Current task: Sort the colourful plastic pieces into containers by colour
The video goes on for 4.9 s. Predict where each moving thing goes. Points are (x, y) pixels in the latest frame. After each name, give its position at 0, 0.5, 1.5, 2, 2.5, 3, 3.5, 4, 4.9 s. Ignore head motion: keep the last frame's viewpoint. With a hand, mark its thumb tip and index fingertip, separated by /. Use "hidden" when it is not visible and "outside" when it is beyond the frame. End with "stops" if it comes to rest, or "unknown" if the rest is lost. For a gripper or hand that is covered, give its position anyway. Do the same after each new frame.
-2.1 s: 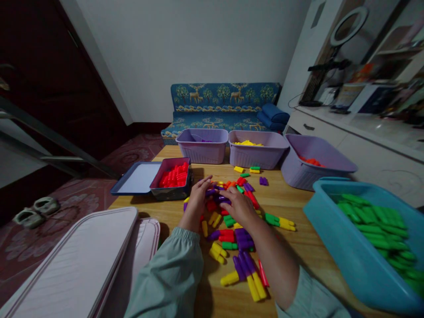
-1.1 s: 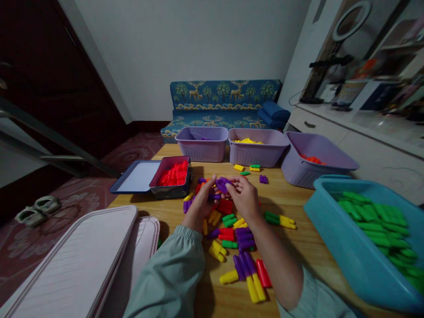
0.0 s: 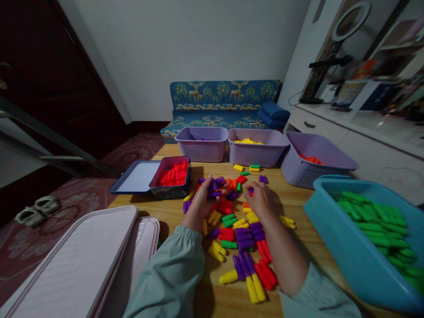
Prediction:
bunch of purple plastic pieces: (214, 188) (217, 189) (212, 187) (203, 146) hidden hidden hidden hidden hidden
left hand: (211, 176)/(222, 178) (217, 178)/(226, 180) (213, 180)/(218, 177) (195, 139)/(203, 138) unknown
right hand: (249, 192)/(246, 189) (228, 188)/(225, 180) (236, 186)/(235, 182) (236, 188)/(234, 185) (235, 190)/(233, 186) (234, 189)/(232, 187) (234, 190)/(231, 187) (231, 198)/(220, 190) (228, 184)/(226, 176)

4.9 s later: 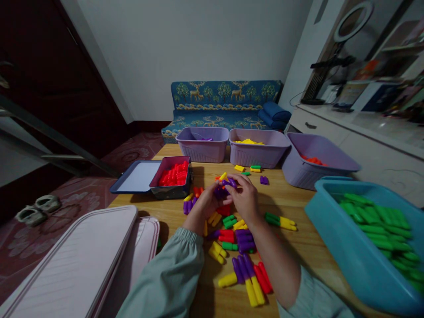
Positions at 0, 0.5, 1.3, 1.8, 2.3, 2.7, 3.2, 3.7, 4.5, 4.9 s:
bunch of purple plastic pieces: (219, 192) (223, 193) (223, 187) (223, 192) (215, 188) (217, 189) (220, 192) (219, 193) (222, 195) (211, 174)
purple plastic piece: (264, 180) (264, 180) (264, 180) (264, 180) (263, 179) (258, 187) (254, 189) (251, 187) hidden hidden
left hand: (222, 183)/(228, 183) (222, 190)/(226, 183) (221, 190)/(223, 177) (227, 194)/(230, 185) (219, 187)/(221, 177) (220, 189)/(223, 179) (220, 181)/(226, 180) (219, 179)/(228, 182) (222, 182)/(229, 182) (205, 164)/(212, 164)
right hand: (229, 184)/(227, 176) (232, 184)/(227, 176) (231, 185)/(231, 181) (229, 186)/(231, 181) (255, 188)/(254, 185) (255, 188)/(254, 186) (251, 192)/(249, 189) (250, 188)/(248, 185) (229, 185)/(228, 187) (231, 186)/(230, 191)

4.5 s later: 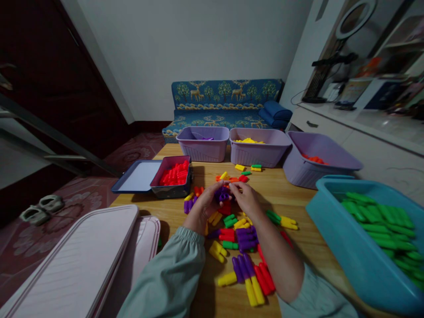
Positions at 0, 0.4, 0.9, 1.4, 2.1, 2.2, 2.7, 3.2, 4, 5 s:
bunch of purple plastic pieces: (223, 194) (211, 174) (206, 123) hidden hidden hidden hidden hidden hidden hidden
pile of colourful plastic pieces: (233, 233) (233, 233) (233, 233) (233, 233) (233, 233) (244, 238) (229, 205) (220, 207) stops
left hand: (222, 182)/(229, 182) (205, 164)/(212, 164) (201, 106)/(209, 110) unknown
right hand: (229, 185)/(229, 187) (231, 185)/(230, 191) (232, 187)/(231, 192) (231, 187)/(230, 192) (240, 183)/(237, 185) (244, 180)/(241, 182) (244, 178)/(241, 181) (242, 180)/(240, 182) (175, 238)/(170, 232) (168, 239)/(163, 241)

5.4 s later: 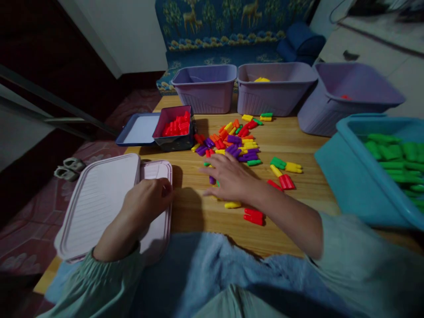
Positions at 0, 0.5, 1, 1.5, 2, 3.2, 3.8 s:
pile of colourful plastic pieces: (229, 150) (229, 149) (232, 141) stops
red plastic piece: (254, 216) (254, 216) (254, 216) (254, 216) (245, 146) hidden hidden
left hand: (172, 191)/(169, 193) (220, 170)/(218, 155) (229, 159)/(222, 148) (229, 159)/(224, 150) (225, 157)/(223, 149) (220, 146)/(219, 139) (217, 134)/(216, 130)
right hand: (205, 192)/(201, 174) (242, 157)/(242, 143) (275, 185)/(278, 160) (253, 179)/(252, 169) (245, 152)/(247, 148) (238, 138)/(239, 139) (233, 134)/(232, 135)

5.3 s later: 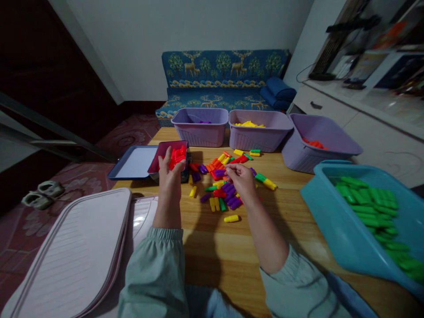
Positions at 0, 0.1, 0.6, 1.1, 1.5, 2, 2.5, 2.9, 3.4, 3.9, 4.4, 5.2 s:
bunch of purple plastic pieces: hidden hidden (230, 185) (229, 172) (227, 173) (221, 171) (210, 150) (207, 105) hidden hidden hidden hidden
bunch of purple plastic pieces: hidden hidden hidden hidden hidden hidden hidden hidden hidden hidden (230, 194) (216, 178)
right hand: (228, 168)/(225, 168) (233, 170)/(231, 169) (232, 195)/(226, 181) (230, 174)/(232, 172) (231, 170)/(230, 167) (223, 172)/(222, 167) (228, 168)/(228, 170) (226, 170)/(224, 173) (225, 170)/(224, 173) (255, 177)/(247, 168) (254, 170)/(251, 165) (229, 182)/(226, 176)

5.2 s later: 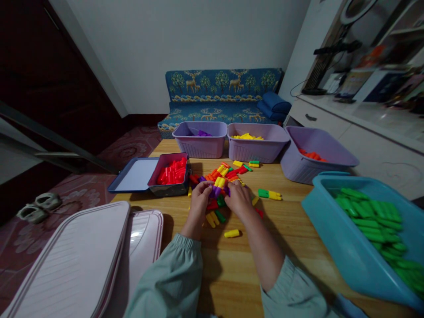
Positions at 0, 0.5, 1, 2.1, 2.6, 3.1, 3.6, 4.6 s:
bunch of purple plastic pieces: (216, 190) (212, 189) (207, 191) (209, 187) (199, 182) (198, 122) hidden hidden
left hand: (214, 187)/(213, 184) (213, 182)/(209, 180) (217, 189)/(218, 184) (210, 179)/(215, 183) (196, 172)/(201, 173) (195, 104)/(193, 110) (212, 133)/(213, 130) (231, 178)/(232, 172)
right hand: (229, 194)/(226, 188) (228, 181)/(228, 178) (230, 181)/(231, 181) (226, 187)/(222, 177) (226, 190)/(224, 183) (226, 189)/(224, 183) (225, 189)/(224, 183) (249, 180)/(246, 177)

